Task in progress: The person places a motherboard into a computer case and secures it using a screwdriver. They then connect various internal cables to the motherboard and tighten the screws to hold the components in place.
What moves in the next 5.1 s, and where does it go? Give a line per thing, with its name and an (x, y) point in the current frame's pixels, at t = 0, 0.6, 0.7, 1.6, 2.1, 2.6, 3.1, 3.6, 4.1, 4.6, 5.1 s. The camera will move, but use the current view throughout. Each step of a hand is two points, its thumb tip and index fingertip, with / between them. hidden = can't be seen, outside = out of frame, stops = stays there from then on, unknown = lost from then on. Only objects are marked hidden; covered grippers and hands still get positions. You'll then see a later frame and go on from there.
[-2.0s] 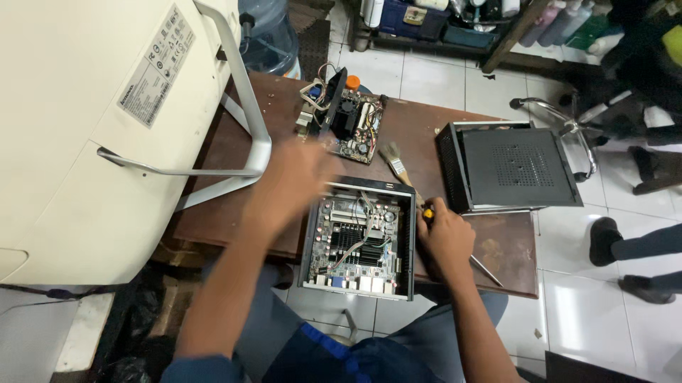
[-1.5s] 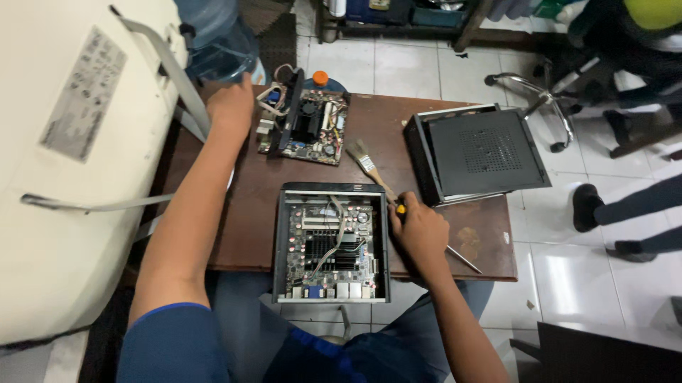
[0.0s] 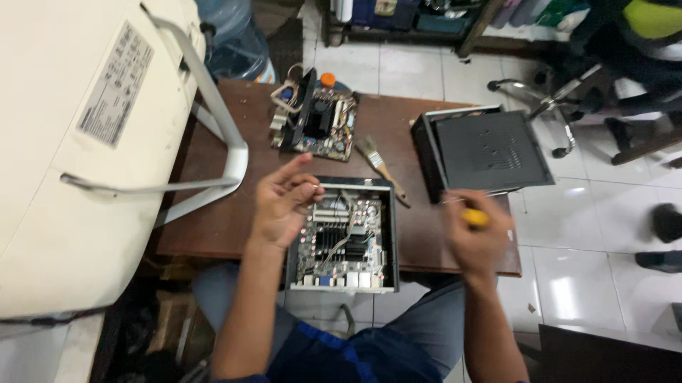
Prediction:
yellow and black screwdriver: (469, 215) (445, 280) (444, 279) (451, 245) (410, 215) (428, 208) (463, 214) (458, 217) (445, 204) (437, 198) (424, 191)
small screw: (318, 186) (349, 220) (350, 220) (337, 212) (336, 172) (364, 155) (400, 170) (390, 188) (378, 190) (367, 187) (359, 186)
left hand: (313, 188)/(306, 157) (344, 224)/(344, 183) (346, 225)/(344, 187) (338, 217)/(332, 190) (334, 173)/(321, 138) (396, 203)/(386, 153) (322, 193)/(328, 196) (289, 232)/(291, 229) (282, 268)/(289, 248) (288, 295)/(300, 269) (361, 301)/(355, 277)
right hand: (448, 197)/(448, 194) (541, 346)/(530, 335) (537, 342)/(526, 332) (530, 262)/(499, 232) (442, 222)/(434, 213) (457, 219)/(447, 208) (492, 221)/(485, 216) (495, 215)/(485, 216) (479, 192)/(474, 199) (471, 188)/(466, 193) (453, 177)/(452, 183)

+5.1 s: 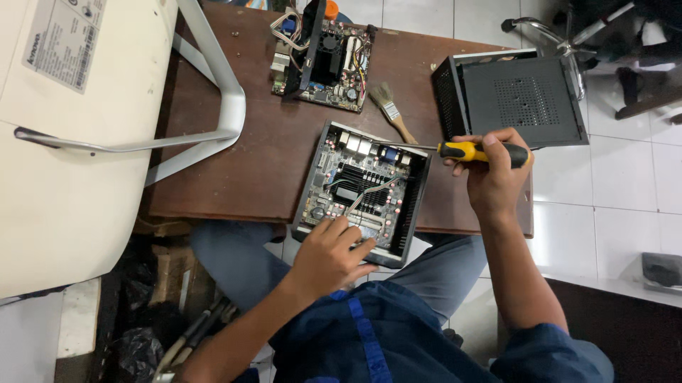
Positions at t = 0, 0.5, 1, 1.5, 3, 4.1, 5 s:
yellow and black screwdriver: (453, 150) (409, 135) (403, 134) (391, 128) (383, 122) (387, 104) (375, 94)
small screw: (378, 143) (340, 138) (340, 135) (341, 134) (341, 129) hidden hidden
left hand: (377, 265)/(372, 242) (372, 271)/(384, 202) (379, 280)/(382, 188) (375, 274)/(382, 187) (409, 241)/(358, 171) (407, 244)/(364, 165) (408, 243)/(366, 166)
right hand: (490, 135)/(486, 142) (428, 115)/(429, 123) (415, 115)/(418, 126) (395, 116)/(397, 122) (378, 111)/(386, 115) (366, 101)/(375, 104) (351, 96)/(362, 86)

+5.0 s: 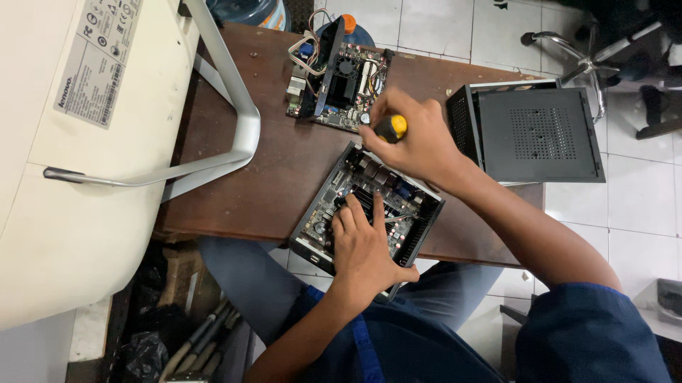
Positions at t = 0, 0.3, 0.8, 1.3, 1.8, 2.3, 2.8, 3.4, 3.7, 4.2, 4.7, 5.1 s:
yellow and black screwdriver: (388, 129) (375, 130) (359, 133) (356, 143) (357, 145) (366, 143) (369, 136) (371, 128) (364, 105) (381, 129) (366, 125) (360, 127)
left hand: (413, 271)/(375, 192) (419, 273)/(376, 193) (419, 274)/(374, 194) (419, 271)/(375, 193) (418, 270)/(375, 194) (420, 270)/(376, 192) (422, 270)/(376, 193) (393, 138)/(377, 147) (380, 114)/(366, 129) (410, 133)/(392, 136) (402, 119)/(375, 122) (389, 124)/(376, 124)
right hand: (363, 129)/(375, 121) (338, 141)/(361, 96) (374, 143)/(348, 119) (353, 138)/(342, 117) (353, 130)/(348, 109) (366, 128)/(365, 130) (351, 125)/(368, 133) (381, 137)/(370, 126) (349, 110)/(377, 105) (388, 155)/(369, 131) (426, 17)/(388, 57) (357, 61)/(362, 83)

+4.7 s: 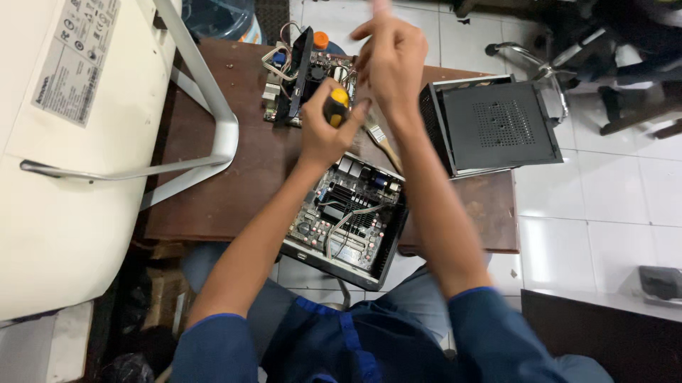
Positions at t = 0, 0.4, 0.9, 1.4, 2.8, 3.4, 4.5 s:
yellow and black screwdriver: (335, 112) (329, 113) (341, 105) (341, 119) (365, 123) (339, 108) (348, 112)
left hand: (367, 103)/(344, 109) (356, 109)/(345, 111) (354, 107)/(350, 98) (357, 82)/(341, 108) (380, 119)/(379, 120) (362, 84)/(350, 102) (363, 98)/(365, 121)
right hand: (377, 4)/(349, 46) (326, 58)/(333, 80) (325, 60)/(336, 86) (329, 60)/(342, 87) (329, 61)/(340, 89) (327, 64)/(344, 90) (323, 63)/(342, 89)

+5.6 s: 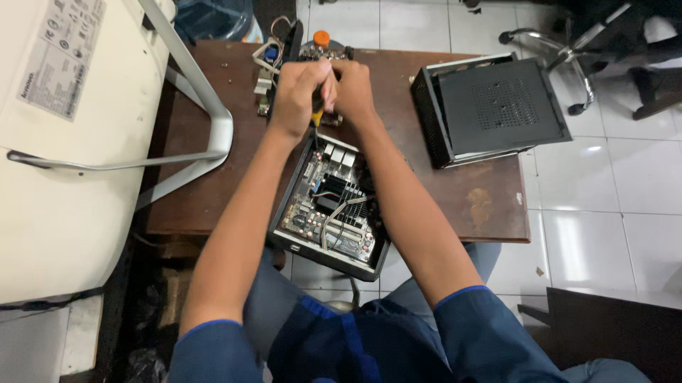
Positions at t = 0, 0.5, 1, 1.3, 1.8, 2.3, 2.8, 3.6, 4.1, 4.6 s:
yellow and black screwdriver: (317, 111) (294, 110) (315, 109) (312, 100) (307, 86) (321, 104) (308, 99) (311, 79) (306, 97) (298, 85)
left hand: (329, 62)/(327, 101) (308, 101)/(311, 128) (323, 73)/(318, 71) (305, 64)/(314, 110) (324, 60)/(321, 63) (333, 57)/(330, 82) (315, 68)/(333, 75) (318, 47)/(340, 68) (343, 70)/(318, 97) (323, 63)/(323, 87)
right hand: (324, 67)/(336, 89) (316, 59)/(334, 84) (316, 61)/(332, 84) (317, 63)/(340, 82) (320, 65)/(328, 82) (326, 71)/(337, 84) (317, 57)/(342, 80) (337, 66)/(349, 76) (316, 60)/(340, 82) (326, 69)/(333, 82)

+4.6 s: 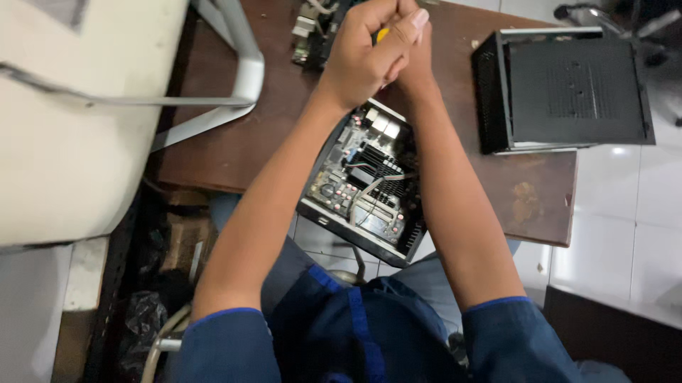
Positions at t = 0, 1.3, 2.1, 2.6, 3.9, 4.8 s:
yellow and black screwdriver: (380, 39) (380, 51) (381, 59) (372, 62) (367, 66) (415, 66)
left hand: (422, 15)/(409, 47) (440, 50)/(410, 45) (423, 57)/(399, 32) (394, 43)/(377, 76) (406, 47)/(375, 78) (439, 65)/(435, 58)
right hand: (385, 25)/(390, 42) (380, 17)/(394, 49) (379, 17)/(396, 45) (379, 15)/(400, 42) (374, 20)/(370, 37) (376, 24)/(399, 52)

